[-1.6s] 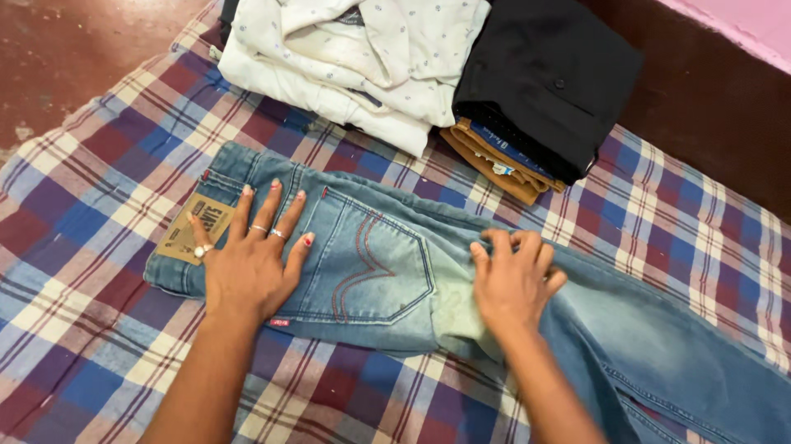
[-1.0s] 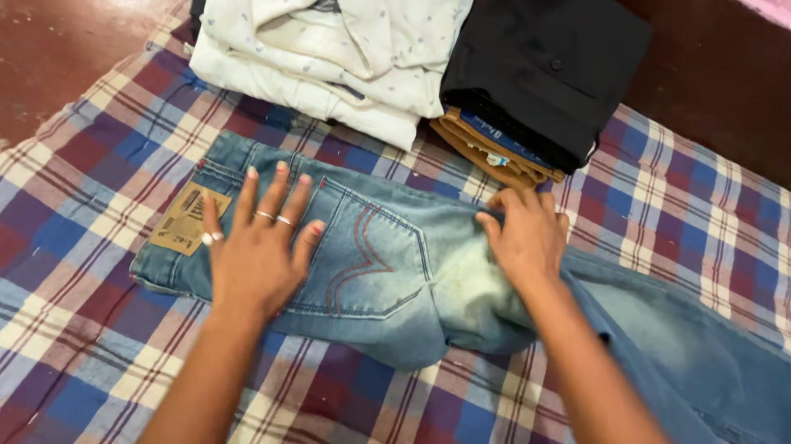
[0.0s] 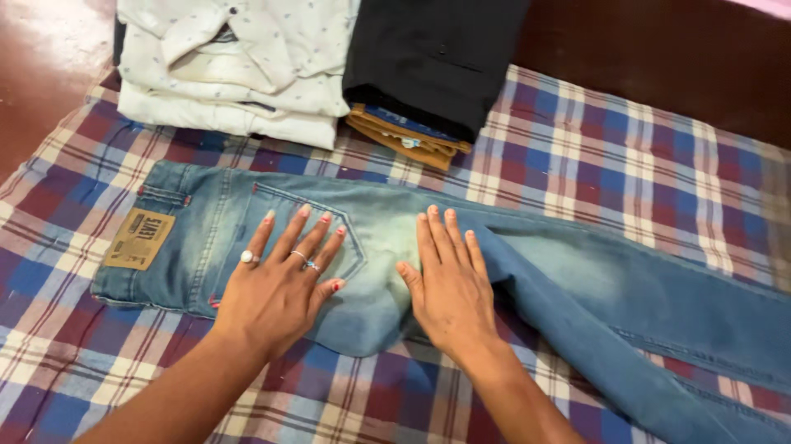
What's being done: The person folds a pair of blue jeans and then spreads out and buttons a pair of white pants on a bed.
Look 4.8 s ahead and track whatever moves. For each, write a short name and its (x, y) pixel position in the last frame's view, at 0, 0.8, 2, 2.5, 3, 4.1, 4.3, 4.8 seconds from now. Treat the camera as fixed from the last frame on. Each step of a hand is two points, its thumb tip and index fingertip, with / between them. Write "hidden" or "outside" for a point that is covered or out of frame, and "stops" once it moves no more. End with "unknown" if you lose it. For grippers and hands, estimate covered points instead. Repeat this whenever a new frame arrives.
blue jeans: (507, 265) (483, 270) (520, 253) (496, 257) (508, 255) (502, 257) (506, 274) (507, 272)
left hand: (338, 283)/(338, 227) (537, 281)/(518, 218) (517, 207)/(520, 192) (521, 321)/(549, 266) (542, 280)/(590, 256) (558, 310)/(559, 297) (583, 345)/(600, 321) (507, 242)/(510, 214)
right hand: (401, 263)/(425, 217) (582, 335)/(606, 289) (598, 326)/(603, 274) (709, 315)/(658, 285) (695, 321)/(667, 280) (691, 320)/(683, 308) (703, 346)/(689, 331) (667, 267)/(658, 244)

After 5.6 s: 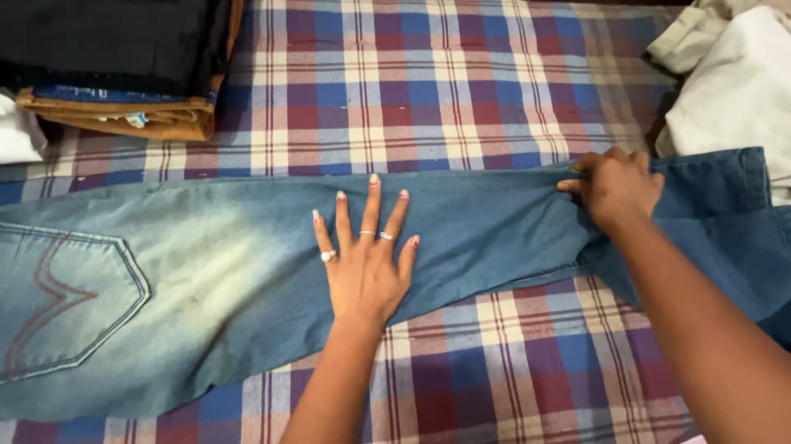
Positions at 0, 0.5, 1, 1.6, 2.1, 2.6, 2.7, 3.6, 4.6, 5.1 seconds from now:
blue jeans: (321, 259) (331, 264) (316, 268) (322, 264) (325, 252) (326, 248) (330, 243) (347, 246) (340, 243) (344, 239)
left hand: (415, 239)/(403, 194) (419, 248)/(405, 203) (470, 232)/(437, 194) (457, 233)/(428, 190) (408, 221)/(376, 178) (545, 213)/(540, 172) (545, 210)/(537, 168) (541, 181)/(523, 165) (569, 225)/(564, 183) (516, 293)/(549, 251)
right hand: (559, 188)/(577, 167) (465, 263)/(467, 214) (476, 261)/(486, 212) (585, 234)/(611, 181) (609, 217)/(627, 185) (681, 224)/(750, 205) (677, 221)/(747, 193) (711, 183)/(737, 173) (695, 248)/(718, 234) (730, 240)/(757, 229)

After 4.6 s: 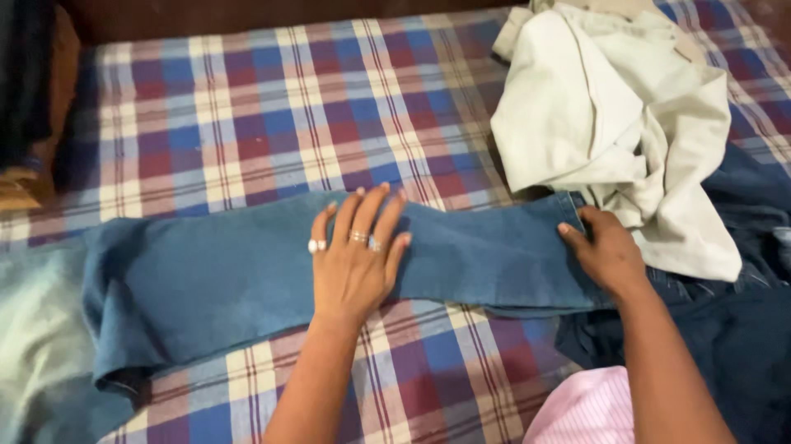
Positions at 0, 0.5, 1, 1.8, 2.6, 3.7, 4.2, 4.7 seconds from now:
blue jeans: (198, 286) (208, 281) (200, 292) (208, 297) (208, 286) (220, 291) (230, 284) (254, 305)
left hand: (402, 238)/(392, 201) (383, 308)/(399, 264) (331, 337)/(365, 280) (387, 240)/(365, 221) (403, 262)/(394, 237) (468, 276)/(461, 233) (474, 285)/(471, 241) (477, 295)/(480, 252)
right hand: (562, 237)/(583, 221) (583, 226)/(603, 213) (577, 240)/(606, 215) (485, 245)/(492, 214) (430, 248)/(452, 201) (604, 241)/(631, 237) (600, 233)/(643, 226) (621, 222)/(671, 186)

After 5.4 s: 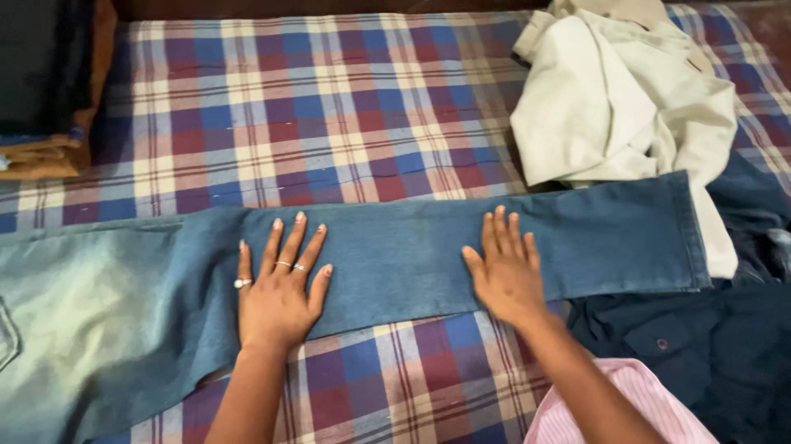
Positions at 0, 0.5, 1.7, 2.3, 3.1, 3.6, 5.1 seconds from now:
blue jeans: (247, 284) (230, 284) (240, 299) (243, 315) (189, 305) (187, 314) (177, 316)
left hand: (325, 271)/(319, 229) (323, 273)/(316, 229) (274, 293)/(283, 240) (80, 292)/(64, 257) outside outside outside
right hand: (465, 247)/(490, 208) (456, 239)/(476, 203) (282, 275)/(316, 229) (176, 287)/(189, 251) (83, 339)/(101, 276) (25, 382)/(32, 309) (62, 359)/(62, 293)

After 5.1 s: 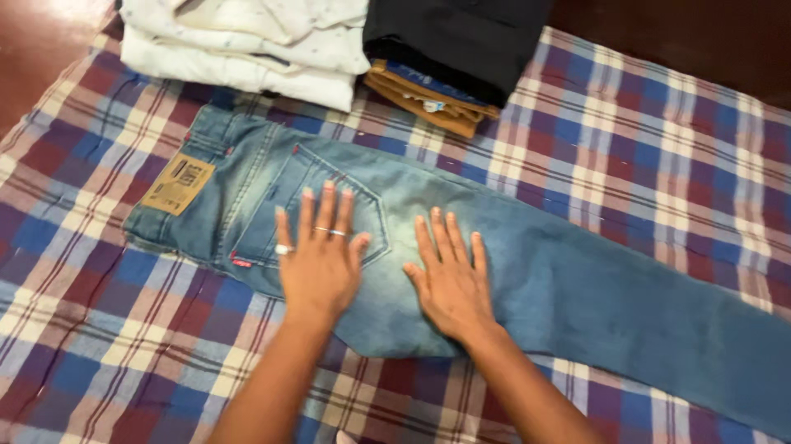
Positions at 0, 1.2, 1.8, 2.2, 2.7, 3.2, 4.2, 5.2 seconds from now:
blue jeans: (507, 277) (560, 284) (530, 260) (531, 266) (532, 265) (526, 262) (519, 277) (524, 266)
left hand: (366, 236)/(347, 195) (538, 298)/(544, 237) (608, 303)/(604, 261) (611, 303)/(607, 263) (612, 303)/(611, 263) (548, 275)/(552, 240) (561, 294)/(560, 253) (707, 334)/(713, 294)
right hand: (408, 266)/(424, 217) (573, 303)/(616, 255) (664, 316)/(699, 277) (671, 326)/(707, 289) (744, 319)/(789, 299) (685, 311)/(701, 278) (715, 323)/(745, 295) (785, 367)/outside

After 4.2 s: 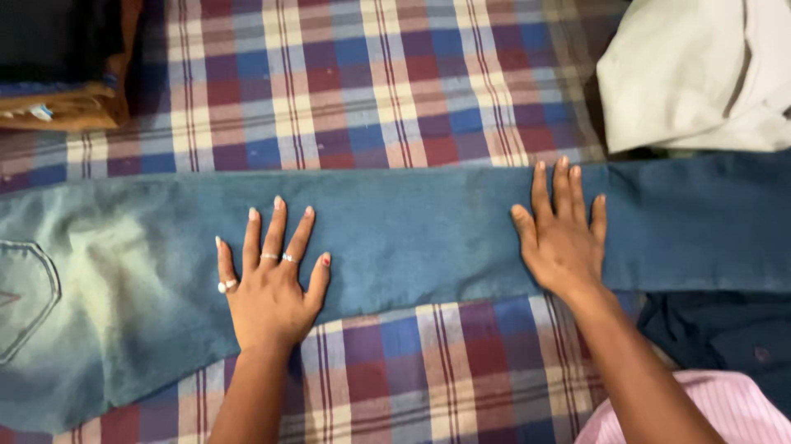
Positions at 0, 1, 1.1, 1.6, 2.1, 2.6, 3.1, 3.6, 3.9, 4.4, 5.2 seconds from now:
blue jeans: (266, 259) (293, 236) (294, 240) (291, 238) (300, 241) (229, 254) (181, 266) (200, 262) (226, 271) (180, 278) (110, 293)
left hand: (326, 255)/(310, 209) (502, 229)/(493, 182) (504, 228)/(495, 181) (505, 230)/(496, 183) (477, 214)/(456, 172) (125, 217)/(227, 170) (186, 237)/(160, 229) (229, 243)/(205, 233) (279, 238)/(244, 235) (1, 285)/outside (18, 264)/outside
right hand: (516, 209)/(542, 164) (610, 222)/(639, 205) (611, 228)/(662, 208) (650, 237)/(749, 250) (533, 222)/(603, 161) (485, 229)/(531, 198) (473, 218)/(475, 224) (510, 214)/(535, 199) (536, 226)/(557, 173) (326, 279)/(331, 219) (131, 314)/(149, 242)

